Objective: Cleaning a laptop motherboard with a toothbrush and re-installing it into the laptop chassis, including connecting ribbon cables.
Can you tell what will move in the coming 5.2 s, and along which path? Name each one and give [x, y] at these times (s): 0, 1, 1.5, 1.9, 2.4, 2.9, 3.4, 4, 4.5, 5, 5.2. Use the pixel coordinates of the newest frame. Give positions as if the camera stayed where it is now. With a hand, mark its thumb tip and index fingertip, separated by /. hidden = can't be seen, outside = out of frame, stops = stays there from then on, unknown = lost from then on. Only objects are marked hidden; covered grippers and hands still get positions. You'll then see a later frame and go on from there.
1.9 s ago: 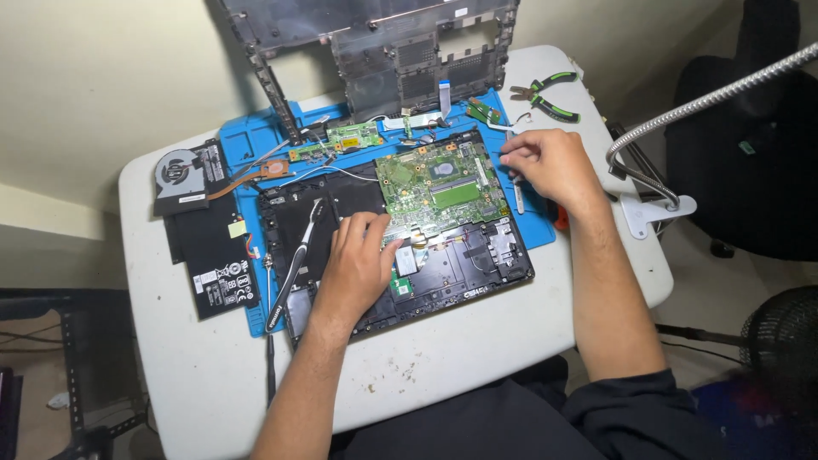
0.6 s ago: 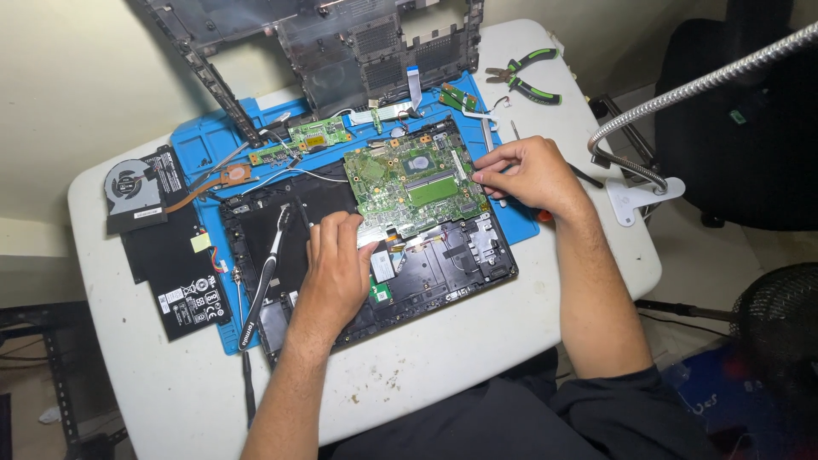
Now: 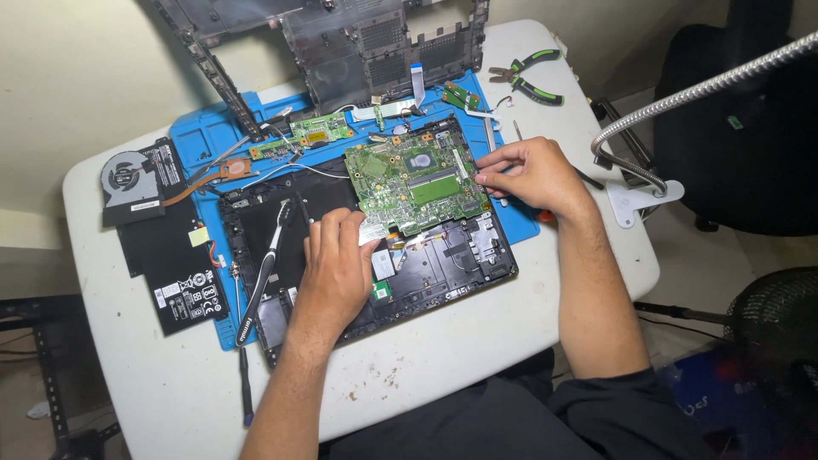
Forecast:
wide black and silver ribbon cable: [383, 262] [383, 262] [383, 262] [383, 262] [383, 262] [383, 262] [383, 262] [390, 282] [379, 258] stops
left hand: [375, 238]/[364, 219] [373, 237]/[363, 219] [374, 241]/[364, 224] [374, 239]/[362, 217] [373, 238]/[359, 216] [369, 239]/[358, 216] [342, 254]/[358, 217] [346, 262]/[349, 205] [356, 255]/[360, 224] stops
right hand: [484, 183]/[479, 166] [483, 195]/[479, 167] [481, 192]/[479, 166] [459, 202]/[456, 182] [420, 286]/[423, 238] [421, 260]/[426, 220] [397, 281]/[400, 252] [397, 317]/[393, 288] [437, 254]/[435, 220] [486, 203]/[482, 179] [485, 200]/[481, 175]

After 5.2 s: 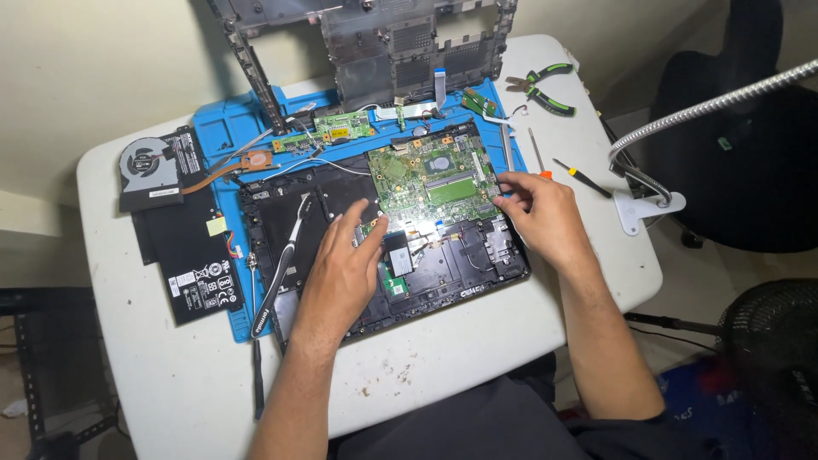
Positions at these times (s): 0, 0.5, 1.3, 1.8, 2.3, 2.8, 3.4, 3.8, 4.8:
left hand: [376, 247]/[384, 222] [375, 247]/[391, 223] [379, 250]/[378, 218] [379, 253]/[375, 220] [380, 252]/[376, 218] [383, 250]/[378, 219] [376, 257]/[377, 226] [375, 253]/[376, 229] [373, 254]/[368, 228]
right hand: [501, 203]/[499, 179] [501, 166]/[494, 156] [491, 161]/[492, 155] [488, 184]/[490, 153] [488, 183]/[491, 153] [489, 182]/[491, 153] [488, 182]/[490, 153] [480, 178]/[477, 148] [456, 203]/[451, 178]

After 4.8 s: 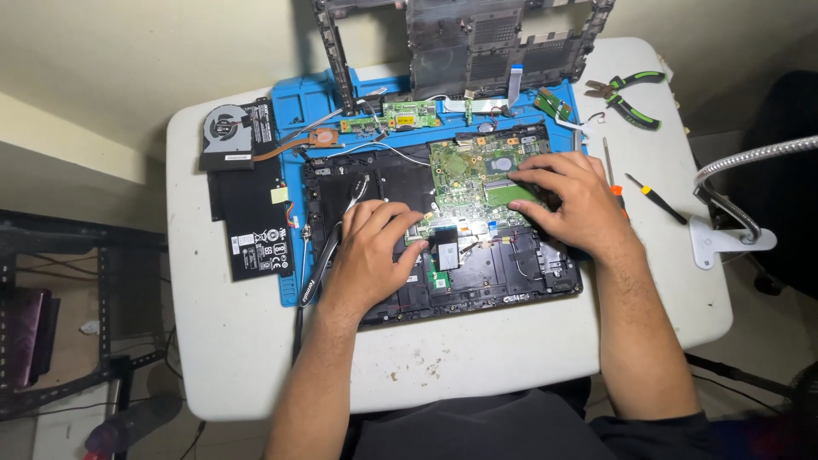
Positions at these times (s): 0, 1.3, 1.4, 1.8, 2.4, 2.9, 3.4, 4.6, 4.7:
left hand: [422, 244]/[422, 218] [403, 227]/[414, 210] [400, 225]/[410, 208] [395, 228]/[409, 211] [401, 231]/[414, 215] [412, 231]/[414, 216] [421, 242]/[411, 221] stops
right hand: [513, 205]/[513, 180] [510, 185]/[516, 182] [510, 184]/[515, 181] [511, 182]/[513, 179] [518, 183]/[517, 177] [519, 185]/[516, 178] [521, 192]/[516, 182] [527, 180]/[525, 171] [527, 182]/[528, 177]

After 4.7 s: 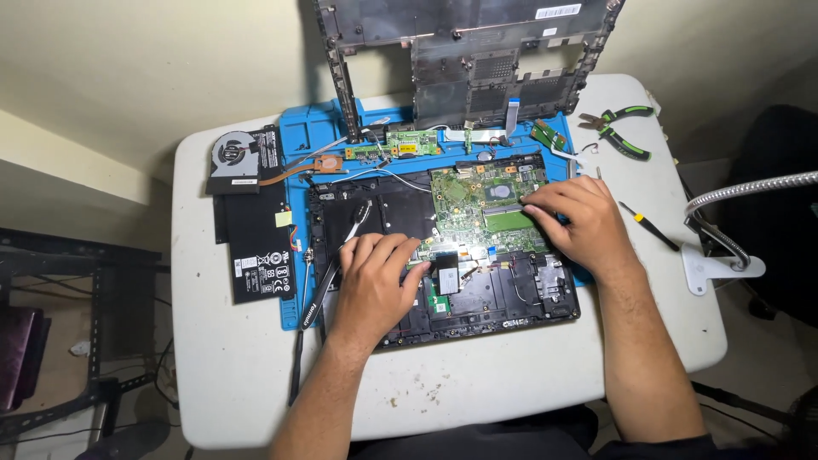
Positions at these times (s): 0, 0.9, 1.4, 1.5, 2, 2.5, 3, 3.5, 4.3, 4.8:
right hand: [525, 208]/[526, 203] [523, 204]/[525, 195] [520, 203]/[523, 194] [522, 203]/[524, 194] [523, 204]/[525, 196] [523, 205]/[525, 196] [521, 206]/[523, 196] [518, 211]/[521, 199] [535, 184]/[535, 165] [521, 179]/[521, 150]

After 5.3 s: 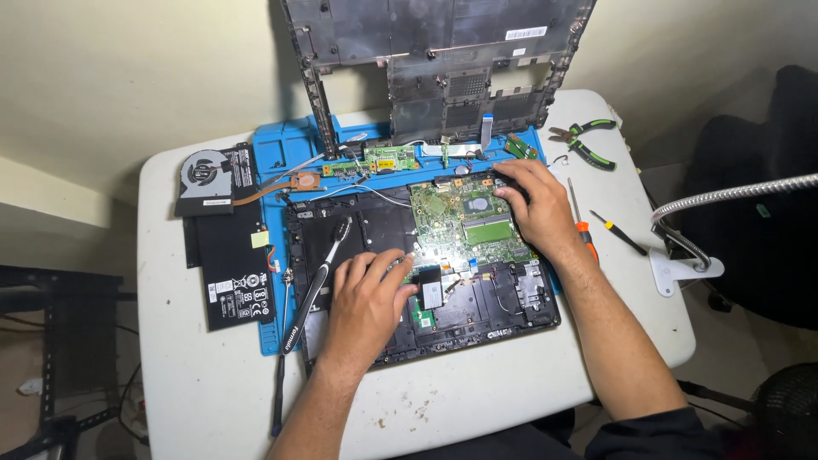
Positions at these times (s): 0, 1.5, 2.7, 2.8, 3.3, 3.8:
right hand: [496, 188]/[495, 168] [488, 191]/[494, 189] [492, 174]/[513, 175] [490, 176]/[503, 171] [482, 176]/[484, 175] [491, 172]/[483, 165]

